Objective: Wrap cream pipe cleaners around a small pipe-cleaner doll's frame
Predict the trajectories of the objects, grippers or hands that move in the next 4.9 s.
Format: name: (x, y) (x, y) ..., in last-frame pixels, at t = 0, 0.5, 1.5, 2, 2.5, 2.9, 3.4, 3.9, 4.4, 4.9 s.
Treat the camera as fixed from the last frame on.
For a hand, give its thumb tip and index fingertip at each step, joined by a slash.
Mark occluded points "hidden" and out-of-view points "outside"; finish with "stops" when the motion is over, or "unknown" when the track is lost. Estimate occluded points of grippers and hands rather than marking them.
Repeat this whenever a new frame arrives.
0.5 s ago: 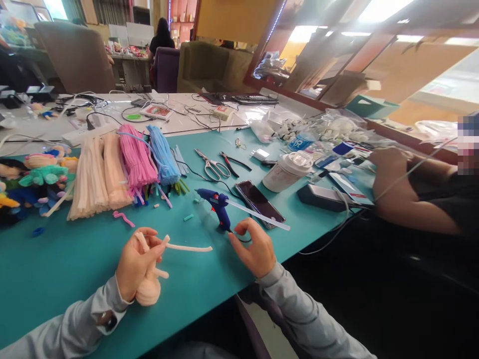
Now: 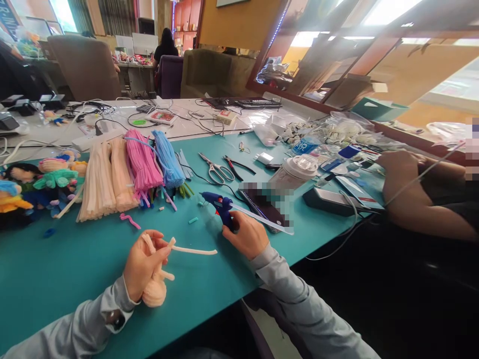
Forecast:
cream pipe-cleaner doll: (156, 277) (155, 277) (155, 275) (154, 274) (157, 275) (158, 278) (161, 272) (162, 266) stops
blue hot glue gun: (222, 207) (222, 207) (219, 188) (217, 189) (214, 198) stops
right hand: (226, 225)/(225, 216) (225, 224)/(225, 214) (218, 198)/(222, 194) (219, 206)/(227, 207) (217, 217)/(217, 207) (228, 186)/(225, 185) (204, 182)/(205, 185) (205, 177)/(198, 175) (199, 173)/(200, 176) (202, 174)/(200, 177)

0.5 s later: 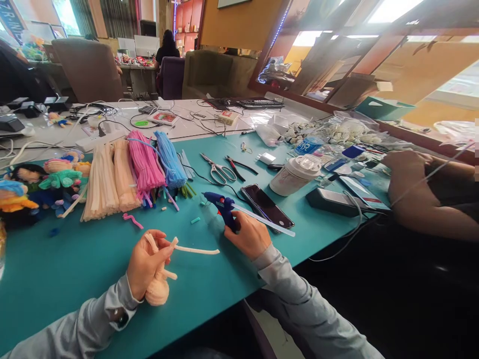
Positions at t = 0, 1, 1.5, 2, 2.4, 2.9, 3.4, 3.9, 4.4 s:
cream pipe-cleaner doll: (158, 276) (158, 275) (157, 274) (160, 275) (161, 277) (163, 271) (164, 266) stops
blue hot glue gun: (225, 207) (221, 188) (220, 190) (216, 199) stops
right hand: (227, 225)/(228, 214) (220, 198)/(224, 194) (221, 206)/(229, 208) (220, 217)/(219, 207) (230, 187)/(227, 185) (206, 183)/(207, 185) (207, 177)/(200, 175) (201, 174)/(202, 177) (204, 174)/(202, 177)

